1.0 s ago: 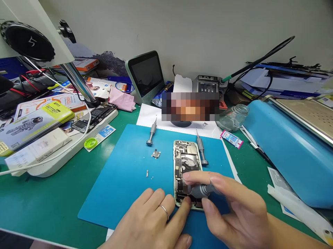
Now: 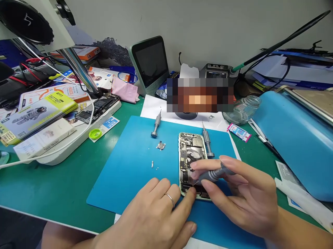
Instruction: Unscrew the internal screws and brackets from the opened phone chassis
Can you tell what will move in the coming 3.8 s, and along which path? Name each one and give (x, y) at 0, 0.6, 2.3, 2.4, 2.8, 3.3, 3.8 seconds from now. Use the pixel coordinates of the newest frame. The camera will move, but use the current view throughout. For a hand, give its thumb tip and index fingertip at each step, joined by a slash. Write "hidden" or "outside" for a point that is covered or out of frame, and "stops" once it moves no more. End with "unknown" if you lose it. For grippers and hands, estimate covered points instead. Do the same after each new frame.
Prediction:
grey precision screwdriver: (214, 174) (219, 173) (263, 196) (261, 193) (245, 186) (243, 181) (242, 181)
left hand: (196, 219)/(195, 187) (197, 220)/(196, 188) (197, 219)/(195, 190) (198, 220)/(195, 190) (209, 225)/(199, 185) (203, 217)/(201, 199) (208, 218)/(210, 200)
right hand: (208, 179)/(218, 155) (209, 177)/(224, 154) (238, 193)/(283, 184) (237, 192)/(287, 182) (233, 189)/(265, 175) (231, 187)/(251, 172) (229, 185)/(249, 168)

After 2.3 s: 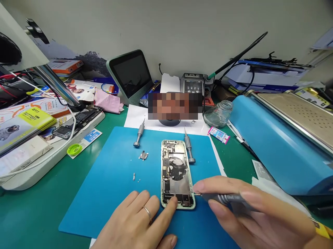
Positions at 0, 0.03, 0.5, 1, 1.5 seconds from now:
grey precision screwdriver: (225, 199) (223, 196) (213, 189) (211, 185) (210, 185)
left hand: (175, 230)/(175, 198) (175, 230)/(175, 198) (188, 235)/(180, 192) (180, 226)/(179, 207) (181, 228)/(186, 208)
right hand: (212, 197)/(228, 187) (211, 196)/(231, 185) (208, 193)/(220, 179) (205, 191)/(211, 177) (204, 189)/(209, 172)

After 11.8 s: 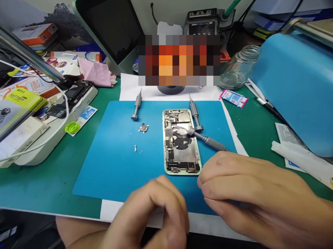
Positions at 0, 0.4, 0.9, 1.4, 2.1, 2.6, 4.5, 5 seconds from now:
left hand: (185, 222)/(179, 227) (176, 203)/(163, 206) (177, 205)/(170, 207) (179, 209)/(171, 208) stops
right hand: (204, 194)/(200, 203) (187, 195)/(186, 206) (187, 199)/(185, 209) (188, 199)/(187, 213) (187, 197)/(187, 211) (186, 199)/(188, 213) unknown

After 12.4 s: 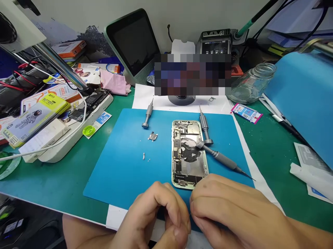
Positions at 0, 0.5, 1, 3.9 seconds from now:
right hand: (197, 210)/(199, 229) (195, 214)/(194, 228) (195, 213)/(197, 231) (198, 213)/(196, 235)

